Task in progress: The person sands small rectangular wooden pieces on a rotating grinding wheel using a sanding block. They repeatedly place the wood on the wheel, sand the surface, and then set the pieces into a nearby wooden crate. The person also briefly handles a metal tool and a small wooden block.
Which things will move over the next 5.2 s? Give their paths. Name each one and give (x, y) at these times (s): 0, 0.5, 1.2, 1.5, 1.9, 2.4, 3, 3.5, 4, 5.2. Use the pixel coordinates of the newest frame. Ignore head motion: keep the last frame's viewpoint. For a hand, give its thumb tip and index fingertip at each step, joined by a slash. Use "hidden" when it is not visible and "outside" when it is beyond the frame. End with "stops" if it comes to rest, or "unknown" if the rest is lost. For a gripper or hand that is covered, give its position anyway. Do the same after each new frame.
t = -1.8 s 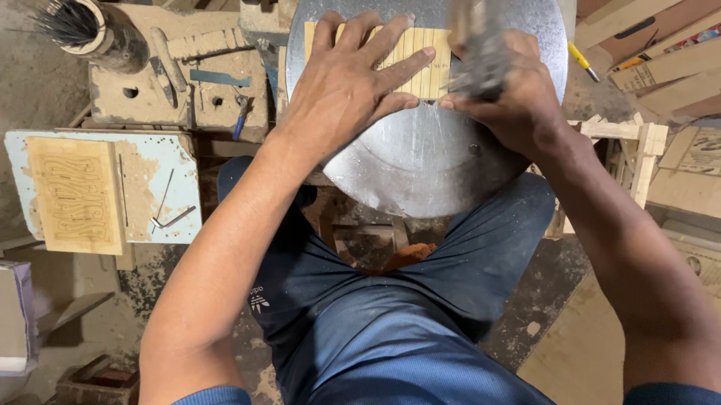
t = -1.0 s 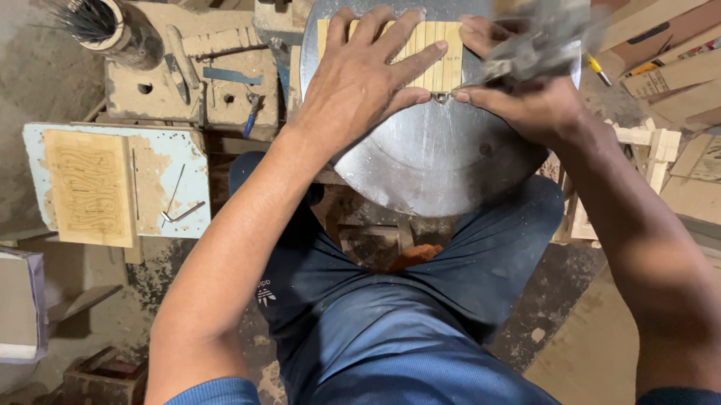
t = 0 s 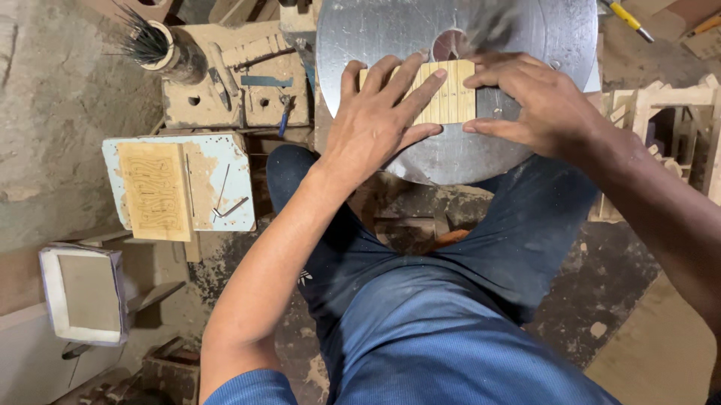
lined rectangular wooden board: (410, 94) (414, 93) (414, 90) (416, 88) (417, 85) (416, 77) (417, 73) (417, 65) (417, 61) (416, 46)
left hand: (438, 130)/(442, 70) (438, 131)/(442, 68) (439, 128)/(444, 65) (441, 125)/(443, 62) (441, 121)/(443, 57) (440, 115)/(445, 50) (441, 107)/(446, 42) (440, 103)/(444, 38) (440, 95)/(444, 30) (442, 82)/(447, 15)
right hand: (471, 133)/(472, 81) (472, 131)/(472, 80) (472, 128)/(472, 75) (475, 124)/(474, 76) (476, 122)/(477, 72) (475, 116)/(476, 65) (476, 111)/(476, 61) (475, 105)/(480, 63) (476, 100)/(492, 73) (474, 78)/(485, 64)

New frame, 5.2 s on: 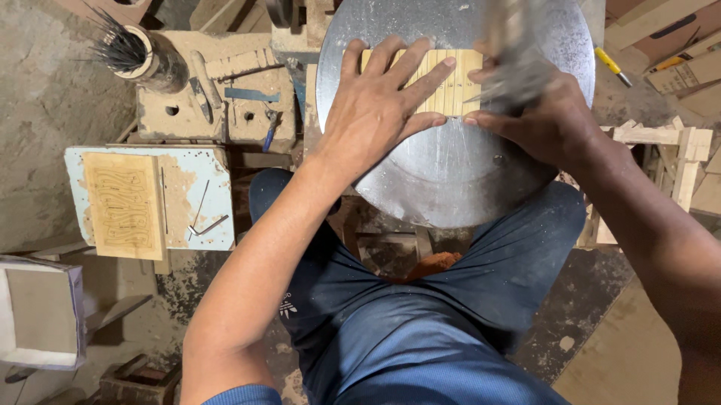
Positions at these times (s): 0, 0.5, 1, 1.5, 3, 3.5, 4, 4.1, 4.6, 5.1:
lined rectangular wooden board: (417, 83) (417, 78) (413, 80) (401, 80) (395, 86) (394, 79) (392, 143) (399, 151) (393, 192) (397, 174)
small stack of cut wooden strips: hidden hidden hidden hidden hidden hidden (470, 169) (475, 174) (477, 187) (478, 182)
left hand: (442, 122)/(451, 59) (441, 117)/(451, 54) (439, 120)/(445, 61) (435, 125)/(443, 69) (434, 129)/(439, 74) (435, 122)/(442, 66) (414, 180)/(426, 128) (417, 193)/(427, 140) (415, 235)/(415, 172) (420, 214)/(427, 155)
right hand: (472, 117)/(483, 104) (475, 109)/(494, 62) (471, 121)/(477, 90) (468, 121)/(482, 75) (473, 123)/(480, 94) (474, 125)/(481, 89) (482, 196)/(470, 133) (485, 208)/(478, 147) (483, 221)/(486, 161) (453, 220)/(499, 171)

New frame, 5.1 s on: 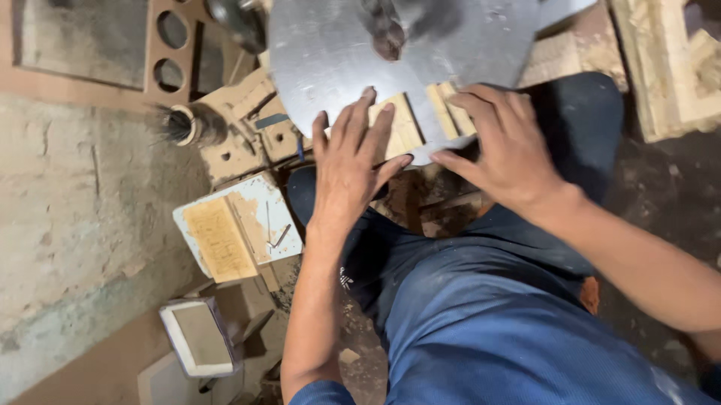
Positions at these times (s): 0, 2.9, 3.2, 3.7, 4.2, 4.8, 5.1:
small stack of cut wooden strips: (451, 110) outside (624, 182) (572, 188) (561, 183) (520, 165) (513, 163)
left hand: (410, 161)/(388, 106) (407, 211)/(402, 201) (607, 131)/(609, 134) (535, 147)/(581, 165) (532, 143)/(570, 156) (489, 129)/(539, 138) (484, 129)/(530, 132)
right hand: (442, 156)/(465, 91) (707, 92)/outside (605, 210)/(657, 169) (571, 215)/(593, 170) (560, 203)/(580, 176) (572, 69)/(578, 42) unknown

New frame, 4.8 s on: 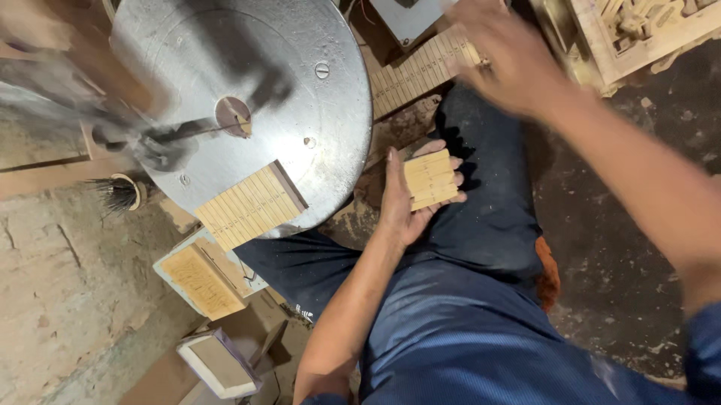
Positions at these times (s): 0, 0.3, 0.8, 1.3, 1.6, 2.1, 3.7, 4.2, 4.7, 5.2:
small stack of cut wooden strips: (430, 180) (422, 180) (466, 191) (504, 176) (495, 169) (500, 168) hidden hidden hidden hidden
left hand: (390, 151)/(444, 146) (385, 152)/(432, 144) (424, 152)/(478, 159) (459, 165)/(496, 146) (490, 167)/(499, 157) (502, 165)/(510, 157) (602, 133)/(610, 103) (607, 138)/(617, 107) (573, 153)/(585, 120) (292, 238)/(247, 216)

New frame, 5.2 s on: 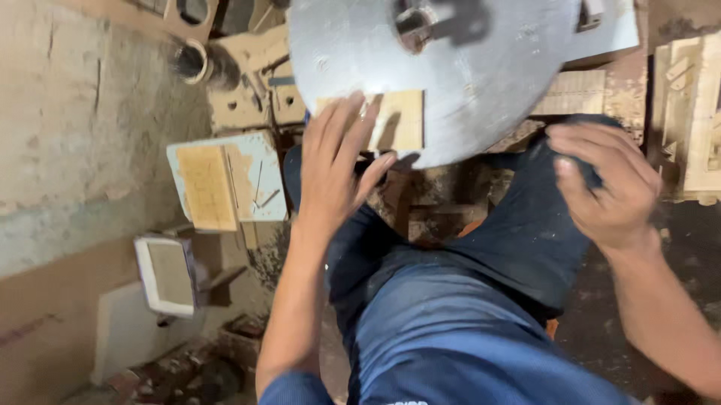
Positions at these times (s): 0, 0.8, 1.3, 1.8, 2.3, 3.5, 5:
lined rectangular wooden board: (371, 121) (394, 88) (398, 88) (400, 84) (399, 79) stops
left hand: (399, 163)/(380, 119) (419, 122)/(403, 63) (420, 122)/(402, 64) (421, 118)/(408, 61) (421, 113)/(405, 53) stops
right hand: (563, 159)/(567, 142) (527, 55)/outside (581, 69)/(585, 39) (457, 123)/(451, 61) (453, 114)/(445, 56) (453, 112)/(448, 55) (456, 107)/(449, 48)

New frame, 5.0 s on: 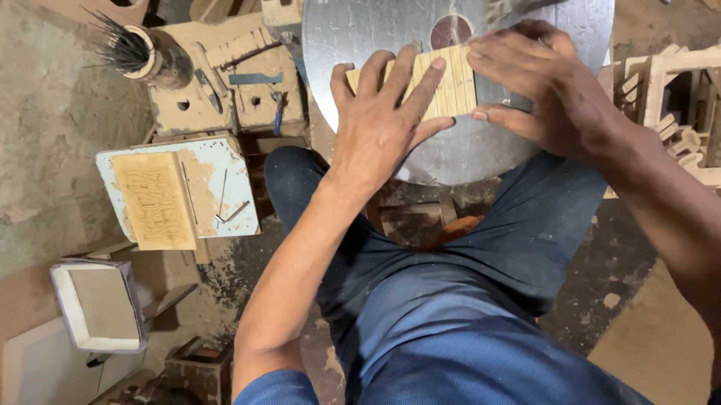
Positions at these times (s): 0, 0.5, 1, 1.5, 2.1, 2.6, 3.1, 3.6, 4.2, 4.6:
lined rectangular wooden board: (412, 88) (412, 84) (409, 78) (408, 71) (409, 64) (407, 58) (405, 50) (406, 44) (405, 37) (405, 34)
left hand: (448, 125)/(438, 62) (449, 119)/(438, 55) (448, 113)/(438, 48) (449, 108)/(437, 43) (447, 99)/(436, 33) (448, 94)/(435, 28) (449, 88)/(434, 21) (448, 80)/(433, 13) (446, 72)/(432, 4) (447, 69)/outside
right hand: (478, 119)/(473, 58) (476, 113)/(473, 54) (475, 108)/(471, 51) (476, 103)/(469, 49) (474, 100)/(474, 54) (475, 95)/(474, 41) (470, 85)/(468, 39) (473, 77)/(482, 43) (472, 70)/(474, 27) (477, 58)/(495, 49)

